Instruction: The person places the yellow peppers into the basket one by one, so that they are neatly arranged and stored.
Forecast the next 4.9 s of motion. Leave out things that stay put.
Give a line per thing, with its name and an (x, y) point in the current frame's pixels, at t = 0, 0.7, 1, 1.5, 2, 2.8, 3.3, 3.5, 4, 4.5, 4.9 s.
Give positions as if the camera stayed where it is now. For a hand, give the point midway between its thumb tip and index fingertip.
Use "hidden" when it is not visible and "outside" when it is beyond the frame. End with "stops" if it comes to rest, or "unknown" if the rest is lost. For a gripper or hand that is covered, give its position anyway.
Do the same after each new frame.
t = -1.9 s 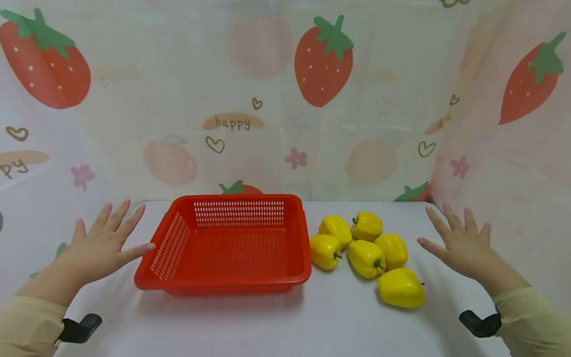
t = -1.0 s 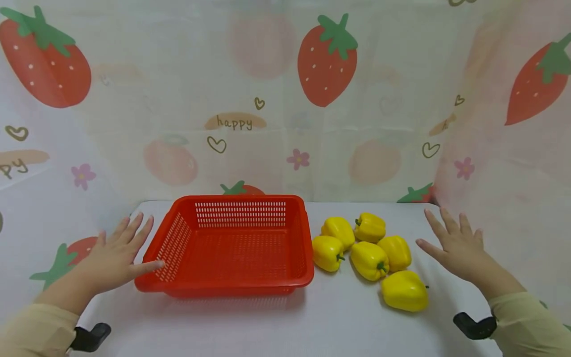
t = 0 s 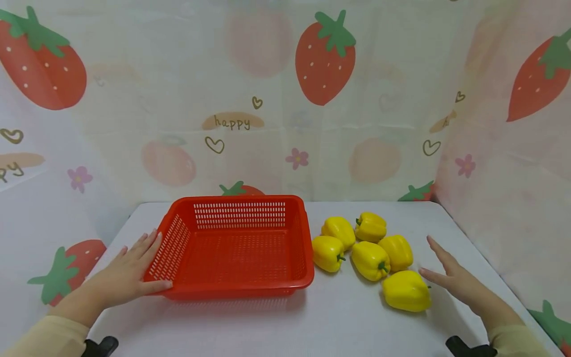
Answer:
yellow bell pepper: (406, 292) (406, 292) (406, 292) (404, 293) (404, 292) (410, 278) (412, 273) (412, 269) (405, 256) (390, 248) (378, 240)
right hand: (410, 246) (407, 266) (402, 274) (399, 280) (398, 280) (405, 267) (408, 261) (408, 259) (401, 250) (387, 241) (376, 235)

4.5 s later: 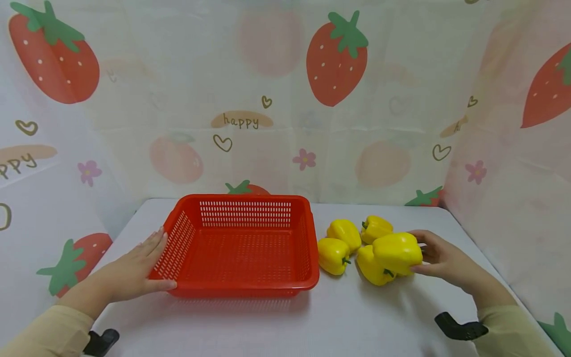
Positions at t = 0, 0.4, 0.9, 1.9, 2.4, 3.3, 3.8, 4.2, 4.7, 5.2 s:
yellow bell pepper: (397, 253) (385, 244) (372, 235) (344, 223) (323, 217) (289, 218) (272, 223) (262, 231) stops
right hand: (394, 246) (383, 239) (370, 230) (344, 219) (324, 213) (293, 213) (278, 219) (267, 225) stops

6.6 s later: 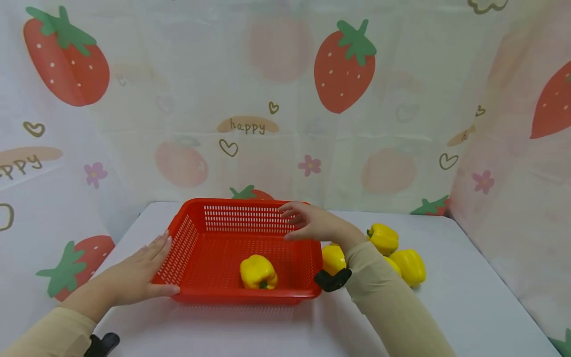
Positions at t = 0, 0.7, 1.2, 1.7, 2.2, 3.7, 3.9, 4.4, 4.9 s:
right hand: (278, 222) (294, 217) (311, 213) (328, 213) (345, 216) (393, 236) (396, 237) (400, 240) (398, 247)

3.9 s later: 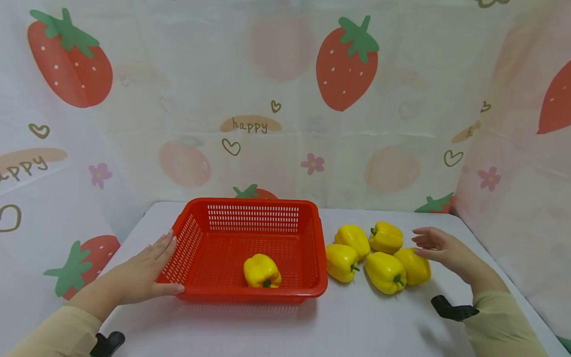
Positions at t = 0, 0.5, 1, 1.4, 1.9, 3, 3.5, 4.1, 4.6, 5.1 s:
yellow bell pepper: (414, 266) (414, 266) (414, 266) (414, 266) (414, 266) (413, 267) (413, 266) (413, 265) (416, 257) (415, 249)
right hand: (400, 236) (404, 238) (402, 246) (402, 251) (401, 255) (401, 257) (400, 257) (402, 257) (407, 249) (408, 242)

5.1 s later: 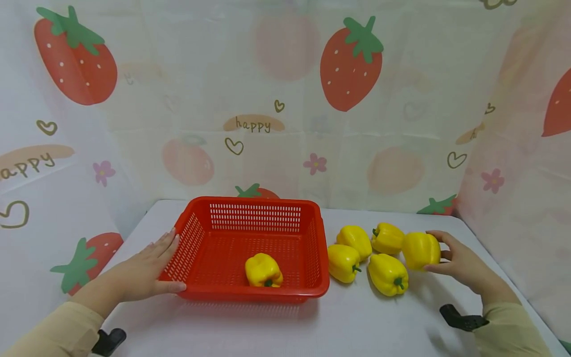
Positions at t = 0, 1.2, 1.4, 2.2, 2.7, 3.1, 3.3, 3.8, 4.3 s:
yellow bell pepper: (421, 251) (388, 223) (379, 219) (350, 212) (328, 212) (314, 214) (304, 215) (290, 217) (284, 224)
right hand: (410, 243) (380, 219) (372, 215) (347, 208) (327, 208) (313, 209) (305, 210) (290, 213) (283, 220)

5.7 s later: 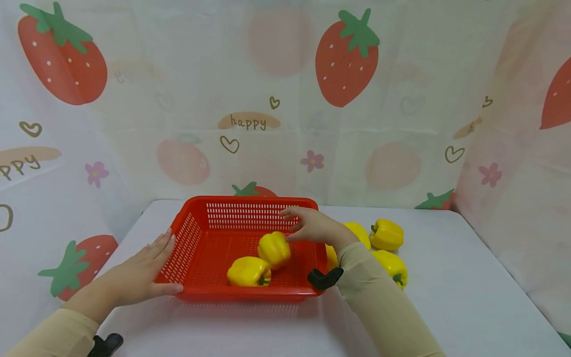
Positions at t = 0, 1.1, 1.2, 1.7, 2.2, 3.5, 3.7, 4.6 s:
right hand: (278, 224) (291, 219) (294, 219) (312, 217) (332, 218) (374, 237) (375, 240) (369, 252)

